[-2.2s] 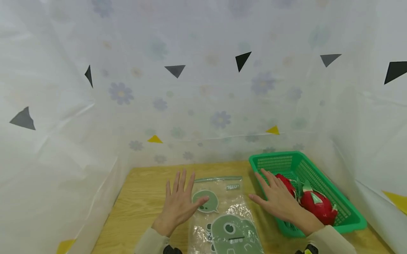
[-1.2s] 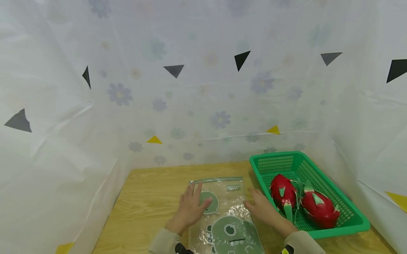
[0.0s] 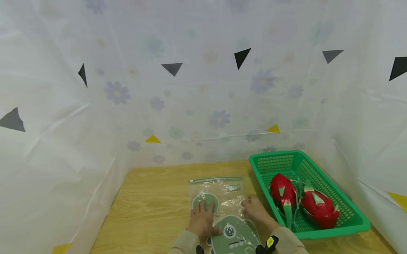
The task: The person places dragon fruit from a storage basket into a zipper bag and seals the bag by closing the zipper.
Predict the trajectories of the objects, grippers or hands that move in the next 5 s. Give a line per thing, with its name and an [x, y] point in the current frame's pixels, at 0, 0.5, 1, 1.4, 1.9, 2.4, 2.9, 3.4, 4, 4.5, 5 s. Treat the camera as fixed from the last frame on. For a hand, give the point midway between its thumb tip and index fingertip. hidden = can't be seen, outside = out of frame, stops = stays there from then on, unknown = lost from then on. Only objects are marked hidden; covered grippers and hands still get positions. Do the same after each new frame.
clear zipper bag with green dinosaur print: [224, 219] [223, 219] [226, 213] [227, 212] [229, 210] [228, 206] [222, 200] [207, 182] [218, 189] [223, 196] [223, 200]
left hand: [219, 217] [219, 216] [214, 206] [205, 190] [202, 174] [198, 171] [193, 167] [190, 157] [217, 166] [232, 182] [233, 175]
right hand: [245, 202] [244, 203] [241, 196] [240, 192] [240, 190] [243, 185] [248, 178] [250, 171] [234, 167] [233, 170] [230, 174]

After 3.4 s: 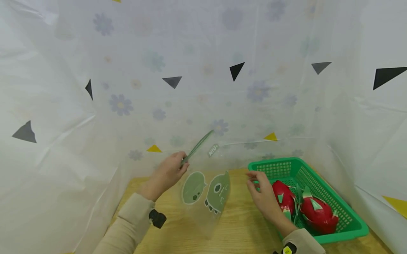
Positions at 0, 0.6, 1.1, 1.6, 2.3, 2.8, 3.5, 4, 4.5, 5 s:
clear zipper bag with green dinosaur print: [206, 188] [216, 193] [221, 201] [221, 204] [220, 201] [213, 197] [210, 194] [214, 207] [213, 205] [215, 208]
left hand: [190, 164] [216, 172] [231, 188] [231, 181] [228, 180] [211, 173] [194, 164] [218, 182] [206, 179] [212, 184]
right hand: [248, 177] [232, 173] [232, 176] [229, 180] [228, 184] [237, 186] [241, 194] [234, 198] [250, 208] [249, 205]

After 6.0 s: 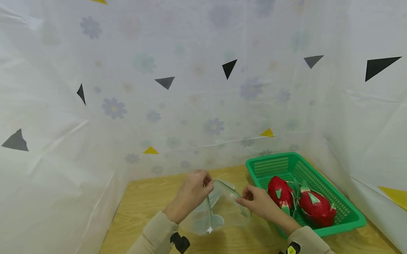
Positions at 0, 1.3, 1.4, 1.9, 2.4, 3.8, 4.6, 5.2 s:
left hand: [213, 183] [216, 191] [216, 191] [212, 179] [211, 181] [213, 183] stops
right hand: [242, 200] [246, 187] [247, 184] [241, 191] [245, 198] [271, 192] [282, 192] [279, 189]

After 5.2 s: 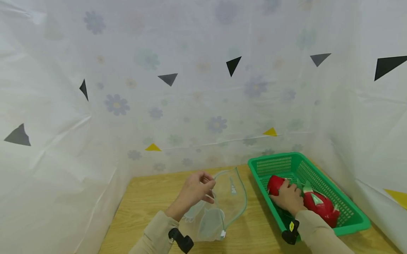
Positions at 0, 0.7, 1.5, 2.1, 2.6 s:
red dragon fruit: [280, 189] [279, 189] [281, 182] [280, 177] [276, 178]
right hand: [281, 189] [281, 189] [284, 180] [283, 175] [280, 175]

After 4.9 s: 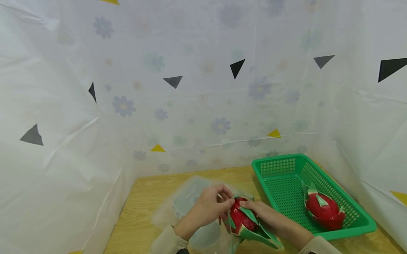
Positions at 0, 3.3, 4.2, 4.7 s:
clear zipper bag with green dinosaur print: [196, 215] [223, 226] [227, 223] [228, 223]
left hand: [236, 200] [242, 197] [243, 198] [245, 199]

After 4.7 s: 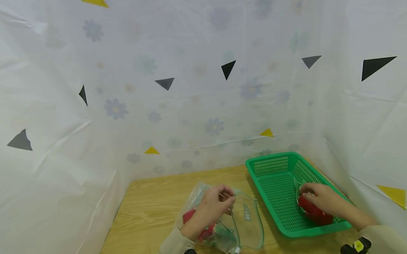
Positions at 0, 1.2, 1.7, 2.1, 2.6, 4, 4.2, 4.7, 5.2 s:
red dragon fruit: [315, 208] [295, 203] [289, 202] [288, 202] [283, 200] [282, 199] [283, 198] [284, 189] [285, 185]
right hand: [302, 195] [296, 188] [291, 189] [288, 195] [283, 197] [283, 196] [284, 195] [287, 187] [289, 183]

